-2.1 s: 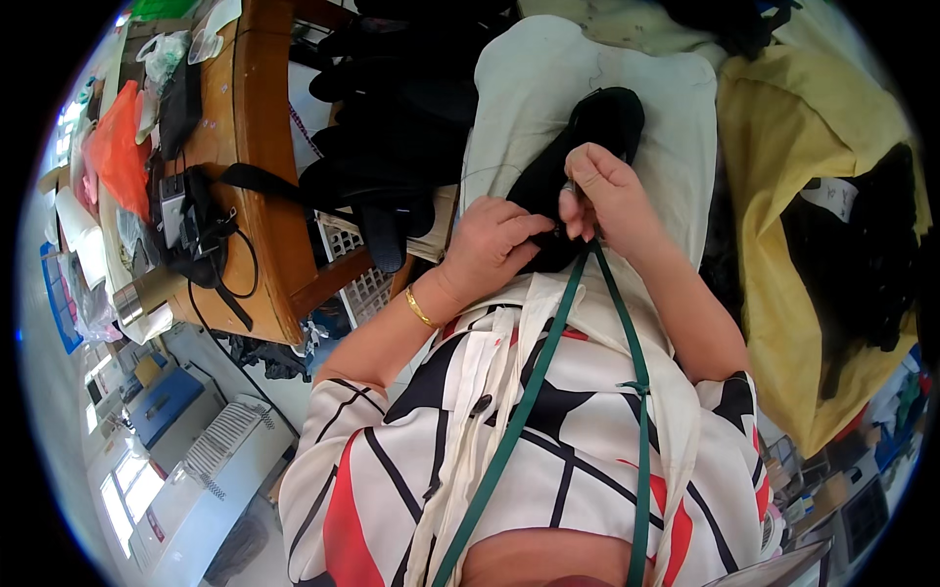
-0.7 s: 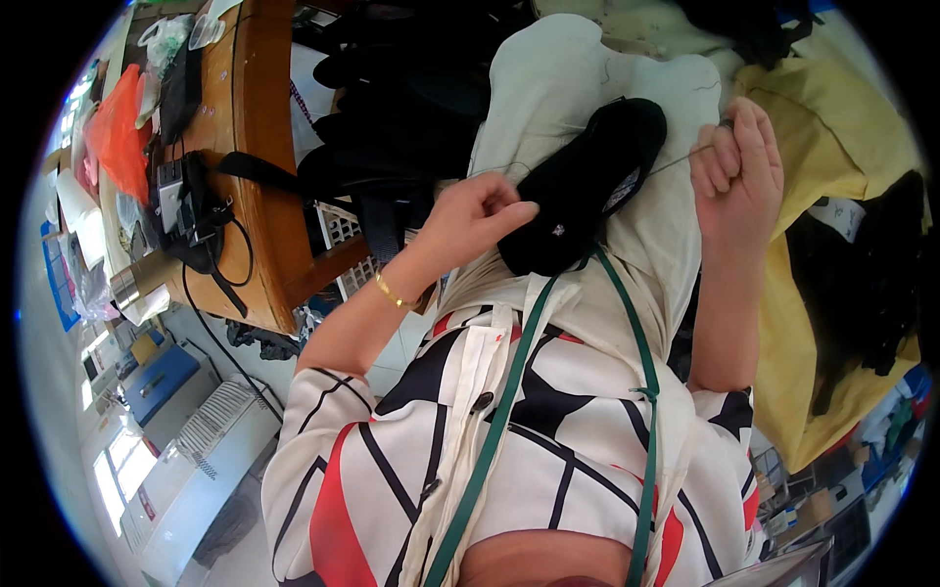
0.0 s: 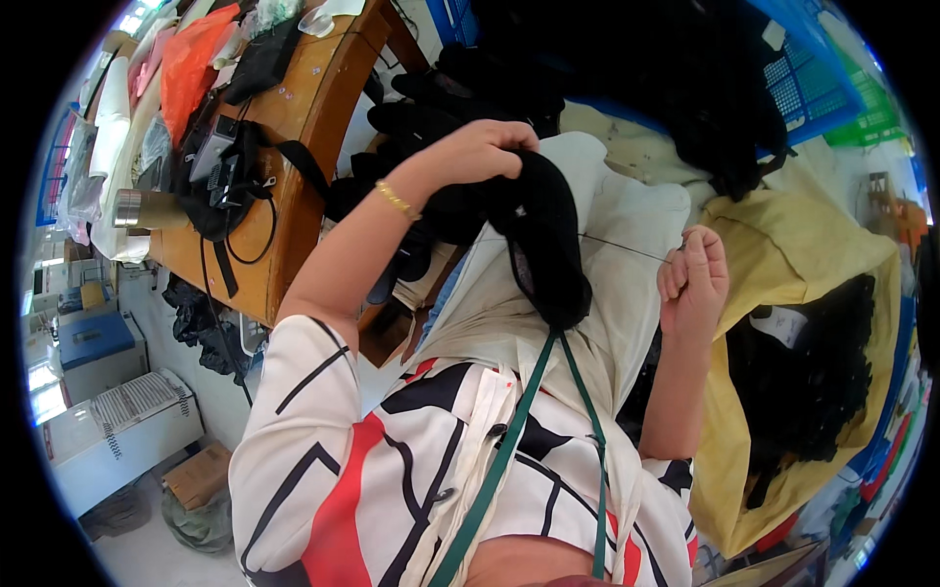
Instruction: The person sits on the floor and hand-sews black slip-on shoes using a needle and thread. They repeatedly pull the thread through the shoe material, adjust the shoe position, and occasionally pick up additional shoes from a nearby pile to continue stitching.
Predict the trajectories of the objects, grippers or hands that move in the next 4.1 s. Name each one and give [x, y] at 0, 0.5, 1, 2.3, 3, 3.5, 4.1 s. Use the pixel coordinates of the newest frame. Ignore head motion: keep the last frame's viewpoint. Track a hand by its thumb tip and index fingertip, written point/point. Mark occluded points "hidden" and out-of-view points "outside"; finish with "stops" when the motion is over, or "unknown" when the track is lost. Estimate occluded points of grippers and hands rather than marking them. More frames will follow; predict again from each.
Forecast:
needle with black thread: [664, 260] [593, 200] [582, 203] [562, 208] [603, 249] [560, 216] [545, 211]
left hand: [512, 170]/[531, 159] [542, 188]/[510, 228] [539, 206]/[531, 194] [537, 207]/[533, 190] [566, 202]/[539, 186] [535, 191]/[529, 196] [537, 197]/[526, 201]
right hand: [696, 236]/[688, 234] [594, 207]/[595, 199] [575, 206]/[582, 204] [600, 198]/[591, 207] [610, 288]/[609, 254] [568, 232]/[565, 237] [559, 227]/[555, 223]

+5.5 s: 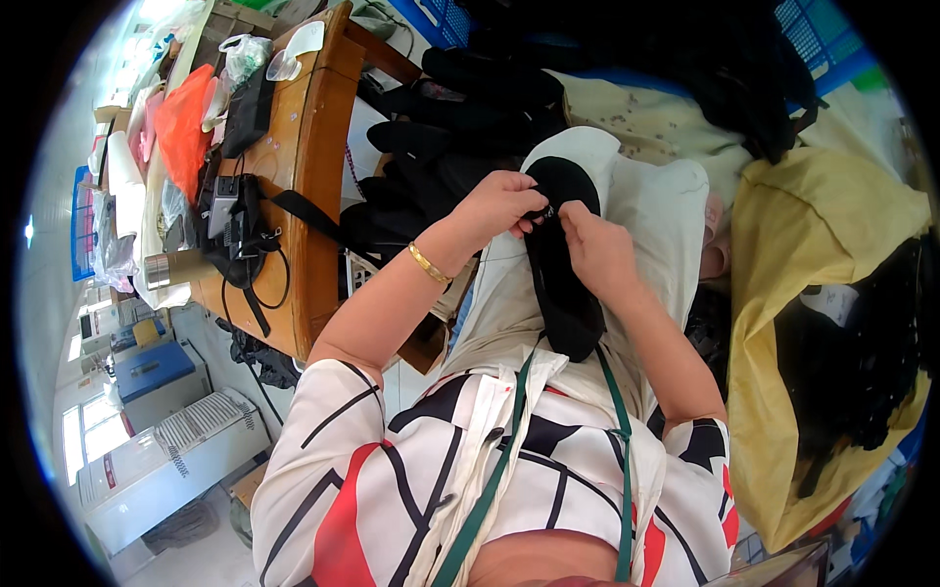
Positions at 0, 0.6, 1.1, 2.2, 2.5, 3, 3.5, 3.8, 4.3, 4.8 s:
black slip-on shoe: [562, 264] [562, 264] [559, 263] [565, 259] [568, 258] [569, 273] [582, 247] [564, 252] [546, 324] [537, 321]
needle with black thread: [558, 211] [557, 212] [557, 207] [666, 209] [601, 191] [565, 185] [626, 209] [649, 231] [639, 298] [616, 304]
left hand: [544, 199]/[541, 210] [543, 200]/[541, 211] [545, 199]/[546, 203] [558, 203]/[539, 210] [553, 199]/[543, 187] [555, 217]/[556, 195] [583, 198]/[597, 181] [596, 212]/[618, 203] [585, 281]/[599, 272] [576, 295]/[564, 293]
right hand: [567, 221]/[568, 216] [568, 222]/[567, 215] [566, 210]/[571, 202] [685, 193]/[682, 186] [611, 209]/[603, 192] [599, 162]/[589, 168] [662, 190]/[651, 202] [666, 228]/[656, 239] [651, 298]/[650, 297] [612, 312]/[619, 287]

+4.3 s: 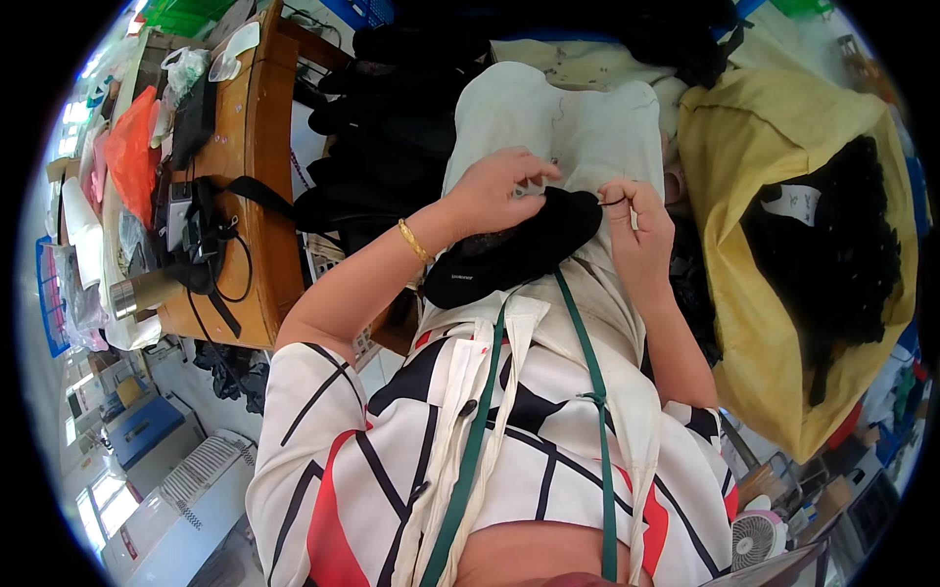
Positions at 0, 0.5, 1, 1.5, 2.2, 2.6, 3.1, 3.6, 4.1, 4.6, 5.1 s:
needle with black thread: [599, 197] [581, 214] [555, 208] [557, 208] [611, 226] [570, 298] [556, 207] [554, 206] [588, 199] [618, 163] [586, 161]
left hand: [544, 199]/[555, 189] [538, 220]/[525, 222] [538, 217]/[532, 214] [537, 207]/[532, 211] [550, 211]/[537, 196] [550, 204]/[534, 193] [544, 208]/[537, 212] [541, 209]/[538, 214] [548, 211]/[545, 203] [553, 212]/[548, 209] [552, 193]/[544, 194]
right hand: [611, 194]/[610, 194] [577, 222]/[578, 197] [565, 212]/[565, 208] [565, 202]/[563, 200] [612, 204]/[610, 205] [572, 312]/[568, 304] [565, 209]/[568, 208] [563, 197]/[562, 195] [591, 191]/[592, 189] [641, 125]/[639, 127] [551, 270]/[590, 287]

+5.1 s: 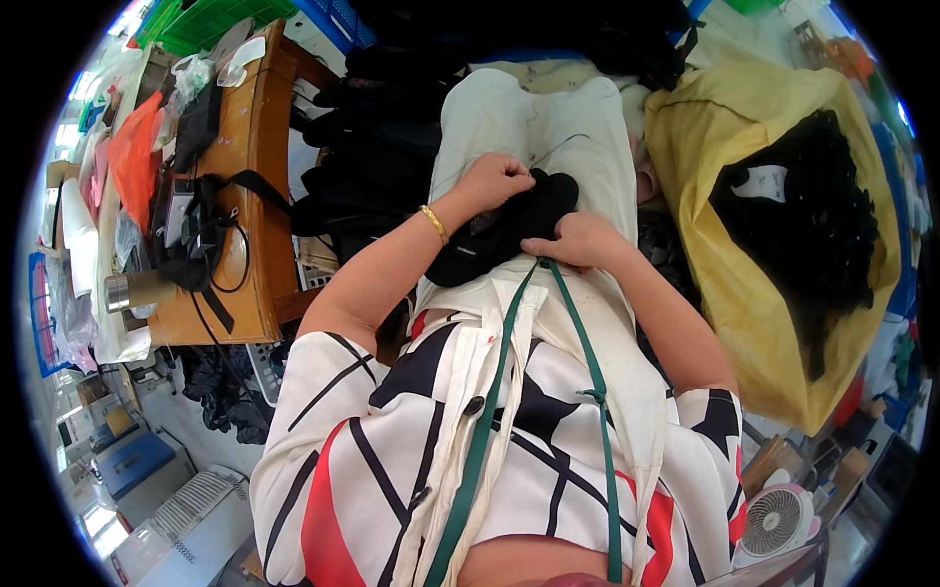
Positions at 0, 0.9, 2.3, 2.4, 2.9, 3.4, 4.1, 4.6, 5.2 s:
black slip-on shoe: [502, 230] [499, 240] [505, 231] [507, 236] [513, 179] [498, 207] hidden hidden hidden
needle with black thread: [561, 148] [561, 148] [616, 164] [627, 177] hidden hidden hidden [582, 202] [583, 216]
small metal thread snips: [546, 260] [550, 201] [550, 231] stops
left hand: [531, 183]/[524, 185] [528, 190]/[523, 197] [525, 217]/[516, 218] [527, 211]/[517, 216] [520, 194]/[515, 191] [519, 212]/[520, 209] [511, 178]/[514, 185] [589, 183]/[590, 190] [575, 196]/[572, 205]
right hand: [537, 248]/[575, 263] [552, 206]/[556, 195] [644, 139]/[639, 140] [661, 150]/[654, 151] [564, 172]/[573, 175] [559, 198]/[553, 215] [689, 205]/[686, 185] [607, 211]/[609, 188] [593, 307]/[607, 294]

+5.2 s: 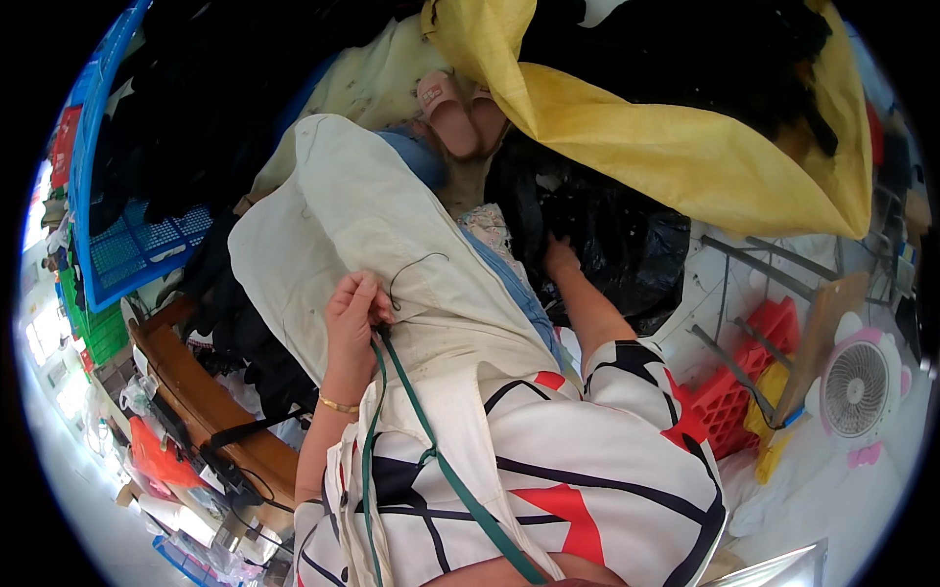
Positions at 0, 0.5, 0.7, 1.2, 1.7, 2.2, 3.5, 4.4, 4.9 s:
needle with black thread: [404, 270] [407, 267] [393, 278] [293, 317] [271, 323] [348, 327] [309, 333] [336, 317] [347, 368]
bunch of small black bows: hidden [600, 219] [609, 202] [373, 293] [318, 293] stops
small black bow with bead: hidden hidden hidden hidden [386, 343] hidden [317, 322] [324, 361] [334, 379]
left hand: [370, 277]/[378, 283] [368, 275]/[377, 279] [337, 282]/[346, 283] [262, 316]/[269, 313] [266, 338]/[265, 320] [346, 335]/[337, 295] [311, 344]/[303, 343] [335, 365]/[322, 354] [343, 384]/[327, 379]
right hand: [544, 257]/[551, 232] [586, 227]/[601, 211] [598, 211]/[607, 197] [372, 307]/[364, 255] [331, 297]/[317, 276] [331, 291]/[332, 295] [334, 292]/[336, 311] [344, 322]/[337, 316] [360, 358]/[348, 362]

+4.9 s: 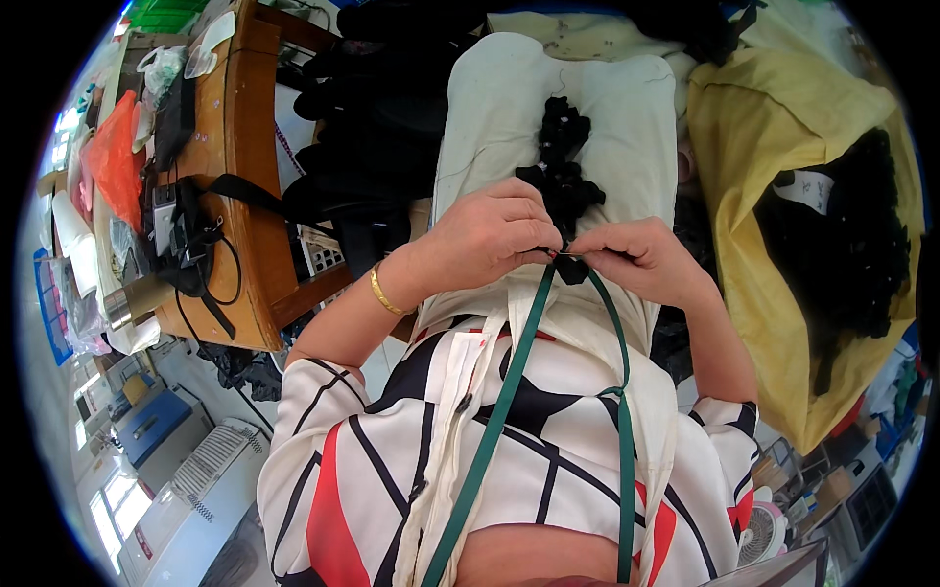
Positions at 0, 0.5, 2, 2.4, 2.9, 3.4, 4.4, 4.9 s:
needle with black thread: [564, 252] [560, 258] [569, 243] [692, 203] [572, 177] [587, 174] [548, 171] [587, 219]
small black bow with bead: [549, 251] [548, 258] [556, 232] [540, 216] [565, 190] [581, 181] [526, 191] [514, 201]
black slip-on shoe: hidden hidden [359, 31] [359, 31] [359, 31] [410, 18] [483, 188] [490, 186]
left hand: [546, 262]/[553, 246] [543, 266]/[550, 250] [565, 244]/[563, 230] [551, 224]/[547, 221] [512, 145]/[515, 145] [433, 38]/[426, 27] [522, 209]/[521, 192] [508, 193]/[515, 203]
right hand: [593, 258]/[576, 250] [593, 266]/[572, 256] [569, 264]/[567, 266] [746, 188]/[744, 187] [576, 194]/[580, 183] [588, 184]/[586, 181] [540, 203]/[536, 193] [597, 219]/[591, 214]

